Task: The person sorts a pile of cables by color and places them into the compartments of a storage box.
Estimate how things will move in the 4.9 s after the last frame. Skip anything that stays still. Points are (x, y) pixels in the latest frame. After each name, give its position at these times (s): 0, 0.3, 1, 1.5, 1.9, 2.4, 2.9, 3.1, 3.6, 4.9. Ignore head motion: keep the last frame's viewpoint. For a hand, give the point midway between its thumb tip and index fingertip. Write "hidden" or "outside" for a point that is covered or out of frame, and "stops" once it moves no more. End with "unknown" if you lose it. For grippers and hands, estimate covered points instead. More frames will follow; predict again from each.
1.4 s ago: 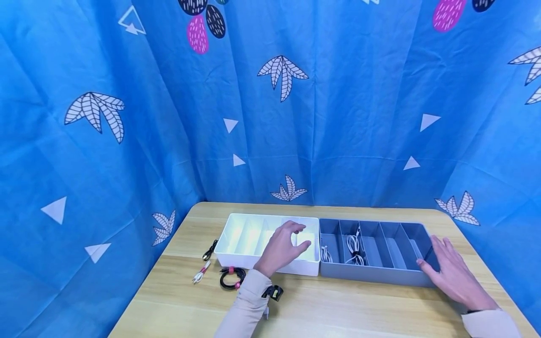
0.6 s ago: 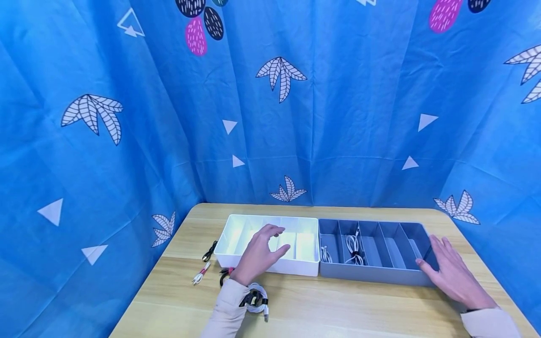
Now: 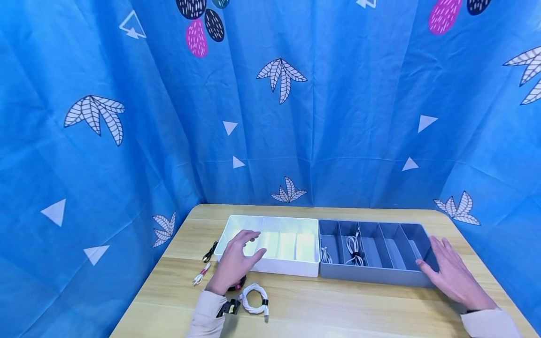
left hand: (259, 243) (248, 246) (235, 255) (229, 259) (225, 266) (225, 271) (225, 274) (226, 275) (227, 279) (229, 282)

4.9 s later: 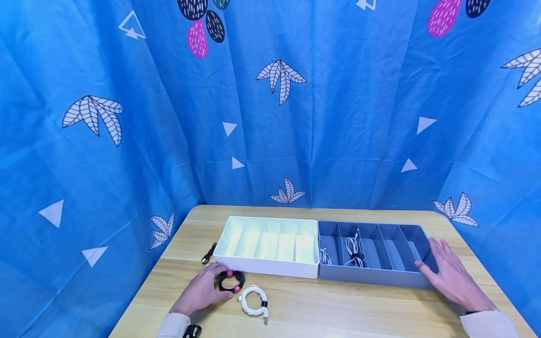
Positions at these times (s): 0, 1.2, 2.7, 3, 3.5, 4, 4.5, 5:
coiled black cable with pink ties: (232, 281) (228, 282) (228, 279) (228, 278) (230, 276) (230, 273) (230, 271) (232, 267)
left hand: (228, 283) (226, 285) (227, 283) (226, 282) (227, 279) (228, 276) (227, 274) (228, 271)

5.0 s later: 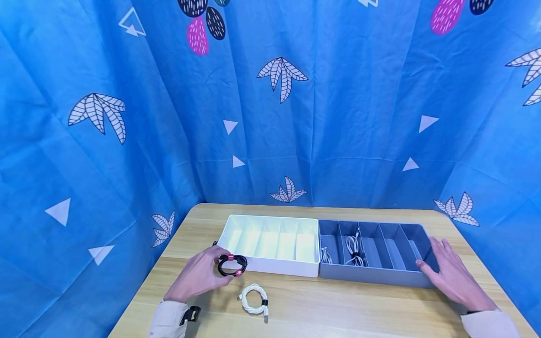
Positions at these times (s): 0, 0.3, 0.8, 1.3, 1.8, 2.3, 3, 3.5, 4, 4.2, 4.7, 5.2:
coiled black cable with pink ties: (232, 266) (233, 264) (235, 261) (237, 259) (239, 256) (243, 254) (249, 248) (255, 244) (260, 240) (263, 240) (269, 238) (275, 238)
left hand: (228, 269) (230, 267) (231, 265) (232, 262) (235, 260) (238, 256) (245, 250) (252, 247) (257, 243) (260, 242) (265, 240) (272, 239)

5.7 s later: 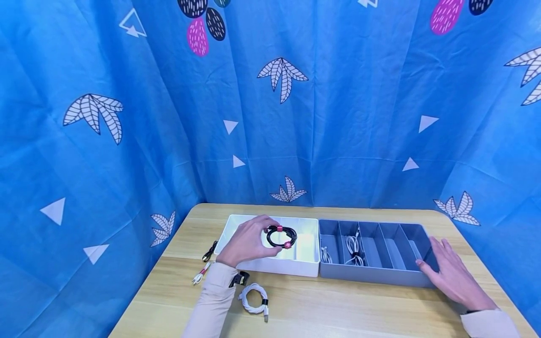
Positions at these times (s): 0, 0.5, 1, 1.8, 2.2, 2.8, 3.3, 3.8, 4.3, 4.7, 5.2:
coiled black cable with pink ties: (281, 237) (286, 237) (291, 239) (297, 239) (299, 240) (301, 241) stops
left hand: (278, 239) (283, 239) (286, 240) (293, 242) (295, 242) (298, 243) stops

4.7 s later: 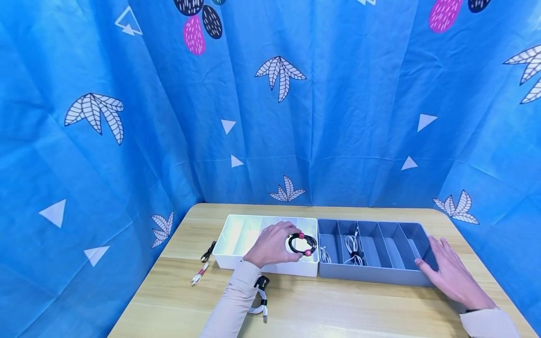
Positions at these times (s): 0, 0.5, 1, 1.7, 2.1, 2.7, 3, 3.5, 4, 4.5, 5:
left hand: (299, 245) (298, 245) (299, 246) (299, 246) (299, 247) (298, 244) (296, 244) (291, 245) (285, 246) (279, 246) (273, 249)

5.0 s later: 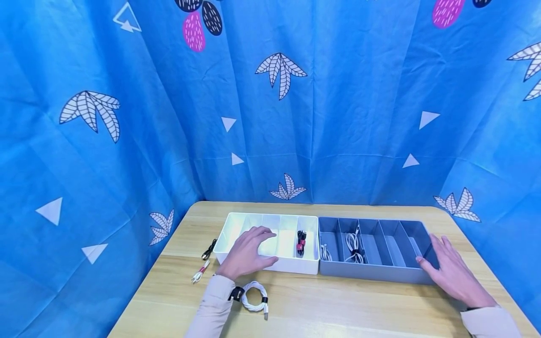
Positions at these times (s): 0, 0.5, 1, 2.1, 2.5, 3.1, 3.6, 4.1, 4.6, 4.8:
left hand: (273, 248) (267, 250) (258, 254) (249, 275) (250, 282) (251, 288) (252, 295) stops

